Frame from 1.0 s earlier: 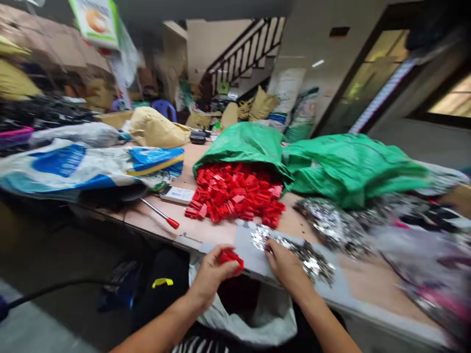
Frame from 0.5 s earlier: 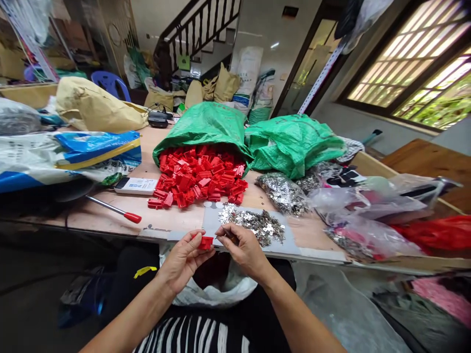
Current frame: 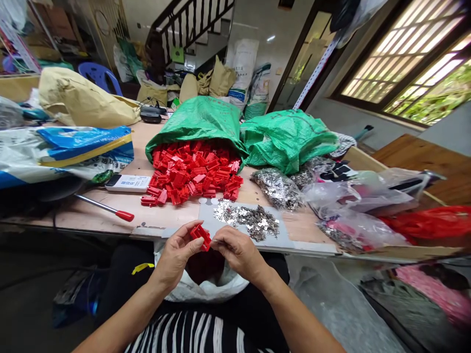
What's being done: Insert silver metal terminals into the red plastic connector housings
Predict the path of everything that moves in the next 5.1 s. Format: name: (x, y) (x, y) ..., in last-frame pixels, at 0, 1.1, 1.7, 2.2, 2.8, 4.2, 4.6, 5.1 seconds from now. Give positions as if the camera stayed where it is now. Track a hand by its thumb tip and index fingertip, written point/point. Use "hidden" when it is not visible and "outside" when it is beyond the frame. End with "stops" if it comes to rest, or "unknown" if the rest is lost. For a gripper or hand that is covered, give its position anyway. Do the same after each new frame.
red plastic connector housing: (200, 235) (202, 235) (206, 235) (206, 235) (204, 241) (205, 239) (200, 238) (205, 245)
left hand: (204, 238)/(202, 222) (209, 243)/(209, 228) (211, 244)/(212, 227) (211, 244)/(213, 231) (208, 238)/(204, 239) (208, 244)/(210, 232) (208, 241)/(206, 231) (201, 237)/(204, 236)
right hand: (215, 243)/(212, 247) (223, 242)/(215, 236) (220, 244)/(213, 242) (216, 244)/(210, 243) (220, 247)/(214, 235) (216, 245)/(212, 246) (221, 241)/(216, 237) (213, 248)/(206, 238)

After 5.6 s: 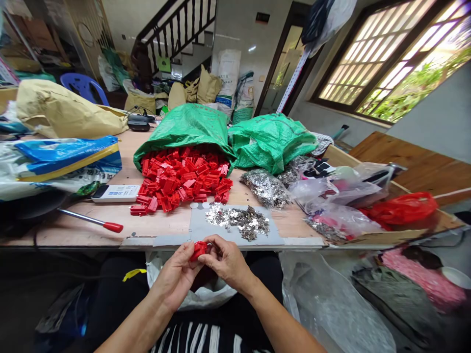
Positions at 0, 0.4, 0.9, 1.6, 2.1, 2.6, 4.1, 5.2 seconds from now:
red plastic connector housing: (199, 251) (197, 266) hidden hidden hidden hidden hidden hidden
red plastic connector housing: hidden hidden hidden (189, 242) (192, 250) (189, 244) (195, 254) (200, 269)
small yellow-handled metal pick: (211, 247) hidden hidden hidden hidden hidden hidden (221, 256)
silver metal terminal: hidden hidden hidden hidden hidden (223, 232) (203, 245) hidden
left hand: (195, 244)/(195, 245) (204, 259)/(199, 265) (198, 265)/(199, 261) (189, 251)/(185, 234) (196, 254)/(191, 245) (193, 246)/(186, 236) (194, 247)/(198, 246) (202, 260)/(208, 248)
right hand: (199, 257)/(201, 248) (199, 278)/(197, 256) (194, 208)/(191, 191) (191, 248)/(184, 233) (229, 232)/(229, 226) (228, 234)/(224, 230) (206, 247)/(200, 247) (206, 263)/(213, 257)

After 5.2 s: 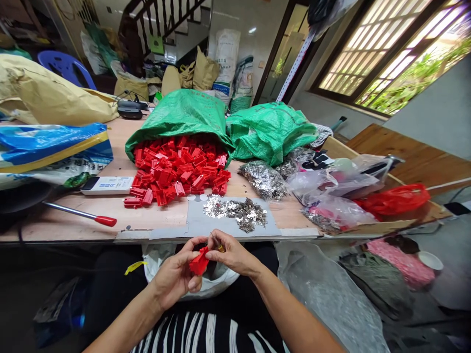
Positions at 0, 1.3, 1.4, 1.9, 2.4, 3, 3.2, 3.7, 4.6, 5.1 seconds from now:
red plastic connector housing: (199, 262) (207, 257) (207, 258) (197, 245) (193, 242) (192, 240) (192, 237) (197, 232) (197, 232) (198, 227)
small yellow-handled metal pick: (220, 248) (224, 249) (225, 250) hidden hidden hidden hidden (220, 224) (211, 231) (207, 235)
silver metal terminal: hidden hidden hidden hidden hidden hidden (217, 209) (207, 224) hidden hidden
left hand: (201, 253)/(206, 241) (208, 262)/(212, 251) (208, 264)/(212, 253) (196, 248)/(198, 233) (191, 241)/(193, 230) (192, 240)/(191, 228) (197, 240)/(191, 231) (202, 236)/(198, 228) (202, 235)/(198, 225) (200, 232)/(202, 218)
right hand: (204, 255)/(211, 249) (215, 258)/(217, 249) (215, 262)/(217, 250) (224, 222)/(221, 218) (217, 216)/(214, 215) (217, 211)/(216, 212) (220, 211)/(218, 214) (208, 223)/(208, 228) (219, 224)/(213, 225) (211, 235)/(209, 235)

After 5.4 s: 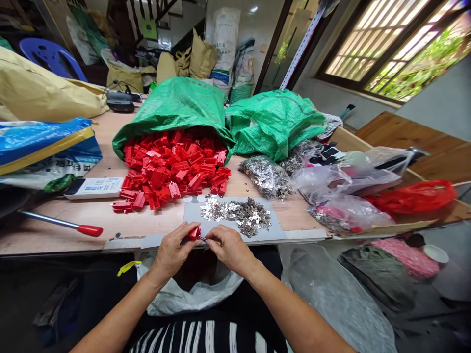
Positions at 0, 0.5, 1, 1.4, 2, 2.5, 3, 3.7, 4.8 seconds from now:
red plastic connector housing: (194, 233) (194, 233) (184, 245) (189, 253) (186, 257) hidden hidden hidden hidden
red plastic connector housing: hidden hidden hidden hidden hidden hidden (178, 207) (185, 255) (178, 249)
small yellow-handled metal pick: (204, 239) (203, 244) (203, 249) hidden hidden hidden hidden hidden hidden
left hand: (197, 239)/(200, 223) (197, 239)/(201, 225) (190, 244)/(186, 234) (184, 242)/(189, 244) (184, 249)/(183, 257) (191, 263)/(190, 260) (173, 246)/(178, 238) (184, 253)/(186, 244) (187, 253)/(179, 239)
right hand: (209, 241)/(205, 242) (205, 239)/(203, 242) (208, 250)/(200, 238) (197, 259)/(189, 248) (200, 239)/(191, 241) (172, 202)/(177, 191) (178, 217)/(179, 210) (210, 218)/(207, 215) (204, 224)/(201, 226)

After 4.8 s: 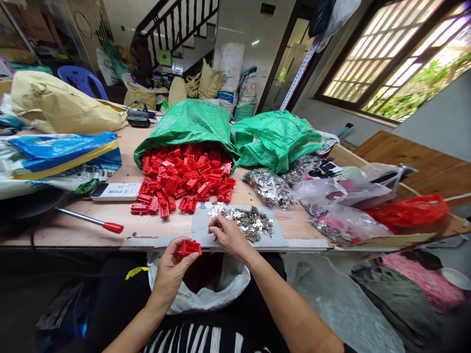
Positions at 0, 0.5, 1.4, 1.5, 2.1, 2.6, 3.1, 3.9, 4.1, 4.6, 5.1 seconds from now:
red plastic connector housing: (189, 248) (196, 248) (194, 249) (193, 248) (192, 250) (193, 251) (197, 248) (198, 252) (197, 252) (204, 262) (208, 265)
small yellow-handled metal pick: hidden (217, 237) hidden hidden hidden hidden hidden hidden hidden (224, 249) (227, 258)
silver metal terminal: (210, 230) (205, 241) (211, 235) (218, 228) hidden hidden hidden hidden hidden hidden hidden
silver metal terminal: hidden hidden hidden hidden hidden (232, 230) (214, 244) (206, 247) (206, 246) hidden hidden
left hand: (198, 252)/(190, 240) (204, 252)/(197, 240) (202, 253)/(197, 242) (201, 253)/(196, 242) (199, 254)/(194, 243) (200, 255)/(195, 244) (203, 254)/(198, 241) (203, 256)/(201, 244) (202, 256)/(200, 244) (209, 267)/(211, 254) (210, 273)/(210, 257)
right hand: (212, 228)/(210, 230) (206, 239)/(207, 243) (212, 236)/(213, 240) (221, 231)/(220, 231) (234, 232)/(231, 231) (234, 233)/(232, 231) (218, 242)/(219, 244) (209, 250)/(203, 252) (212, 247)/(206, 249) (207, 259)/(215, 251) (216, 268)/(218, 256)

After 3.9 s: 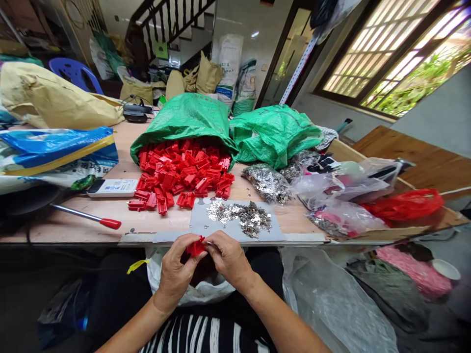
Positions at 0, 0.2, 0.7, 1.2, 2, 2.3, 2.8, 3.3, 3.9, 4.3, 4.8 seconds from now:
red plastic connector housing: (196, 247) (195, 247) (202, 256) (206, 260) (184, 234) (191, 226) (193, 230) (194, 232) stops
small yellow-handled metal pick: hidden hidden (222, 244) (225, 252) hidden hidden hidden hidden (205, 240) stops
silver metal terminal: hidden hidden hidden hidden hidden (207, 224) (201, 233) hidden hidden hidden hidden
left hand: (201, 250)/(200, 239) (201, 251)/(198, 238) (207, 261)/(209, 248) (208, 267)/(208, 252) (187, 235)/(180, 220) (192, 230)/(186, 212) (193, 229)/(191, 214) (197, 234)/(195, 219) (199, 240)/(200, 226) (201, 241)/(202, 228) (200, 242)/(202, 230)
right hand: (207, 245)/(201, 247) (210, 241)/(204, 244) (206, 253)/(213, 246) (214, 262)/(216, 251) (208, 227)/(205, 226) (210, 226)/(207, 225) (202, 233)/(203, 235) (205, 242)/(204, 230) (210, 242)/(205, 241) stops

